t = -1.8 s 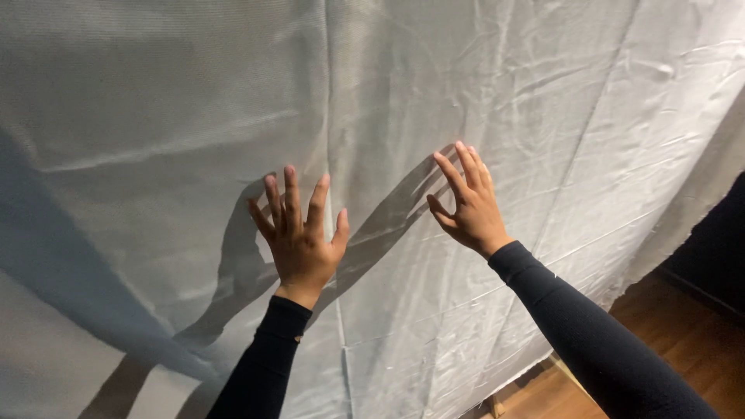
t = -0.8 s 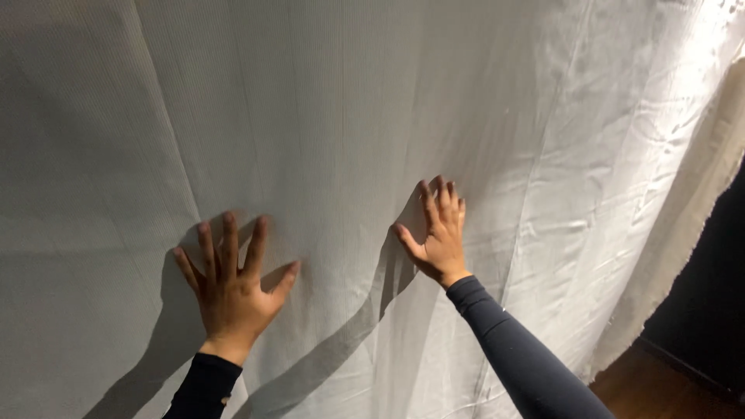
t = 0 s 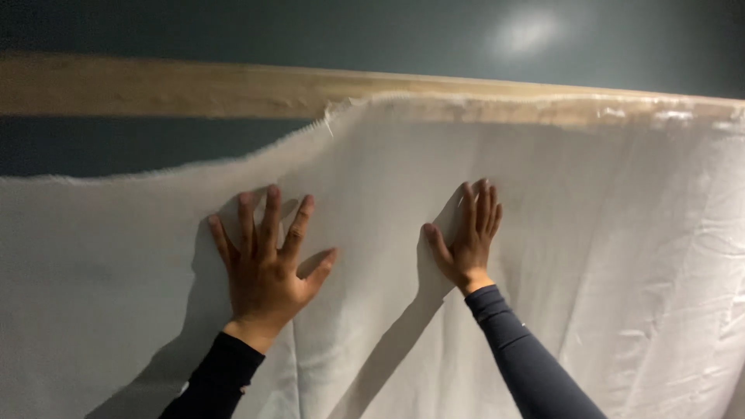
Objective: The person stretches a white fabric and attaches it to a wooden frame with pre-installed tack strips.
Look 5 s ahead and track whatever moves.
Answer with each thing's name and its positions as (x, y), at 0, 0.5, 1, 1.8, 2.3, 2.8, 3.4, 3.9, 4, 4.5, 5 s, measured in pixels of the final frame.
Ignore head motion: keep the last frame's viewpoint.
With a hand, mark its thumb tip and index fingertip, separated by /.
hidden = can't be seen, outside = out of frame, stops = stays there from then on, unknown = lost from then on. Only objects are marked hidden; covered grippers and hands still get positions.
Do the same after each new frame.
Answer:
white fabric sheet: (384, 279) (358, 262) (377, 264) (251, 302) (156, 387) (112, 383) (91, 386) (91, 368) (86, 370) (89, 366) (79, 352)
left hand: (336, 252)/(310, 200) (327, 241)/(297, 198) (343, 247)/(316, 214) (209, 258)/(168, 233) (178, 262)/(168, 252) outside outside outside outside outside outside
right hand: (428, 226)/(468, 185) (410, 204)/(445, 160) (427, 214)/(452, 180) (356, 208)/(366, 188) (71, 311)/(54, 264) outside outside outside outside outside outside

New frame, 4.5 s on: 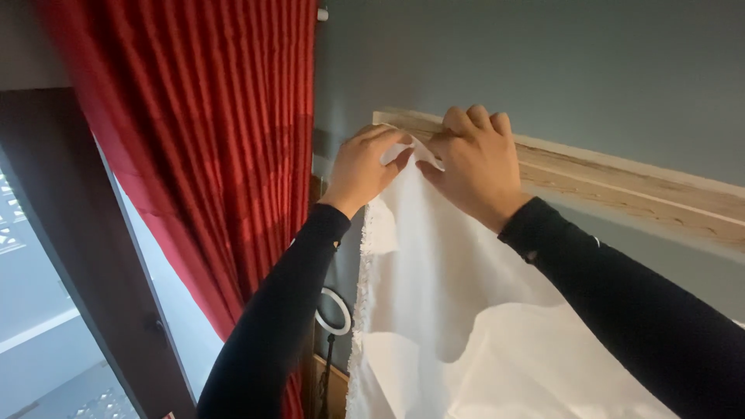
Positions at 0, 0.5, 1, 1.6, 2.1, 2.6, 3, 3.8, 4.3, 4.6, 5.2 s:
white fabric sheet: (483, 308) (479, 294) (479, 292) (476, 293) (475, 297) (472, 296) (474, 298) (477, 296) (476, 301) (473, 303) (469, 303)
left hand: (409, 152)/(406, 142) (407, 150)/(409, 143) (411, 148)/(411, 142) (414, 155)/(412, 146) (419, 160)/(418, 150) (422, 159)/(416, 152) (420, 157)/(413, 156) (420, 159)/(412, 153) (419, 164)/(414, 155) (416, 159)/(414, 151) (412, 159)/(413, 154)
right hand: (427, 166)/(436, 154) (435, 140)/(441, 137) (437, 139)/(445, 142) (430, 143)/(442, 146) (429, 157)/(445, 153) (437, 157)/(445, 150) (430, 153)/(448, 156) (438, 150)/(447, 147) (434, 171)/(454, 164) (439, 170)/(448, 167) (438, 156)/(454, 162)

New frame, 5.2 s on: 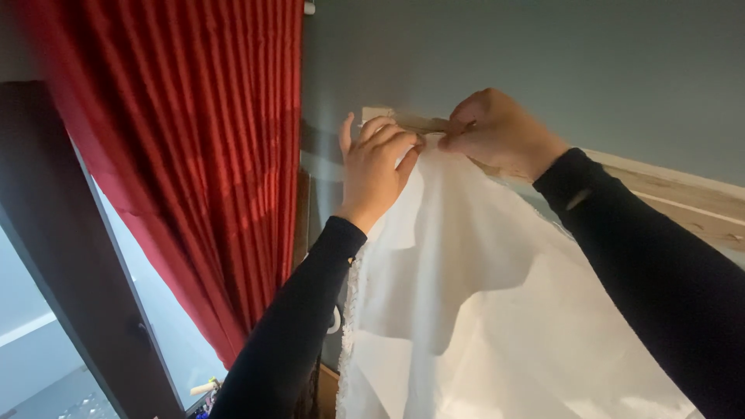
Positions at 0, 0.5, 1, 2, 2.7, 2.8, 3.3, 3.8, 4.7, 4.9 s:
left hand: (416, 150)/(417, 146) (426, 153)/(421, 147) (429, 154)/(424, 147) (429, 158)/(426, 147) (426, 154)/(423, 150) (424, 156)/(422, 150) (434, 160)/(429, 152) (408, 153)/(389, 119) (362, 132)/(362, 127) (371, 138)/(373, 128)
right hand: (444, 147)/(460, 153) (443, 150)/(457, 156) (451, 153)/(452, 146) (446, 166)/(459, 166) (447, 154)/(456, 152) (455, 156)/(462, 152) (446, 152)/(455, 148) (445, 165)/(465, 164) (447, 157)/(460, 162) (441, 160)/(458, 169)

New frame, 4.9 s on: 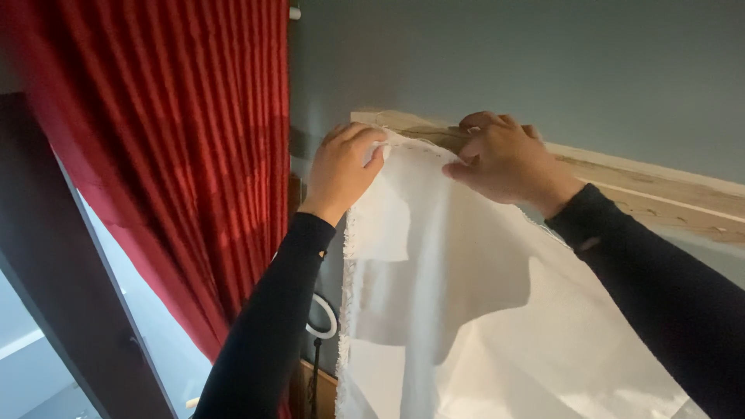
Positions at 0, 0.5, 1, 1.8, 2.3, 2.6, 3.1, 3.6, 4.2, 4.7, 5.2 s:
white fabric sheet: (475, 300) (482, 301) (486, 304) (490, 301) (486, 299) (487, 301) (489, 303) (487, 305) (491, 306) stops
left hand: (379, 146)/(381, 136) (384, 148)/(384, 142) (381, 150)/(380, 146) (383, 151)/(381, 145) (381, 147)/(380, 148) (382, 146)/(384, 145) (386, 151)/(387, 148) (386, 152)/(387, 149) (388, 152)/(389, 148) (391, 157)/(392, 154) (394, 158)/(396, 154)
right hand: (449, 171)/(465, 180) (464, 166)/(474, 171) (458, 177)/(466, 177) (442, 187)/(453, 192) (475, 160)/(478, 168) (481, 167)/(492, 175) (478, 178)/(503, 190) (477, 184)/(506, 186) (483, 173)/(504, 175) (490, 178)/(511, 179) (494, 175)/(497, 175)

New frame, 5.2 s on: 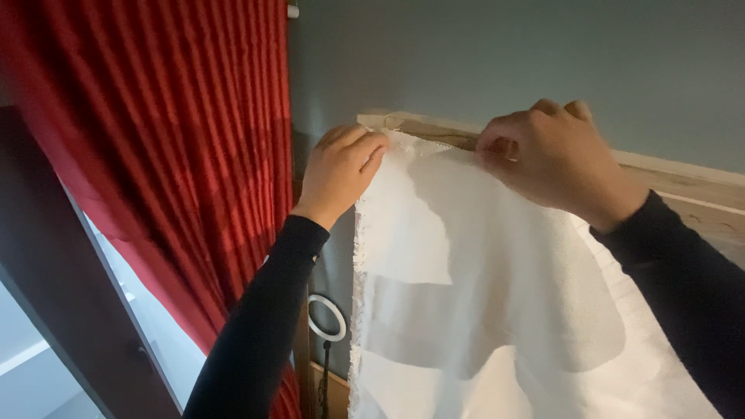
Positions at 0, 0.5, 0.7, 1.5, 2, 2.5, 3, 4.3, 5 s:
white fabric sheet: (495, 293) (487, 294) stops
left hand: (381, 148)/(383, 144) (381, 153)/(380, 133) (379, 153)/(379, 135) (385, 153)/(382, 148) (391, 156)/(391, 147) (393, 159)/(394, 146) (383, 155)/(381, 139) (373, 156)/(373, 142) (373, 152)/(374, 143)
right hand: (484, 155)/(487, 156) (409, 154)/(415, 136) (411, 153)/(413, 144) (409, 151)/(421, 154) (410, 149)/(435, 147) (406, 151)/(430, 156) (418, 153)/(430, 156) (413, 157)/(422, 153) (411, 156)/(424, 155)

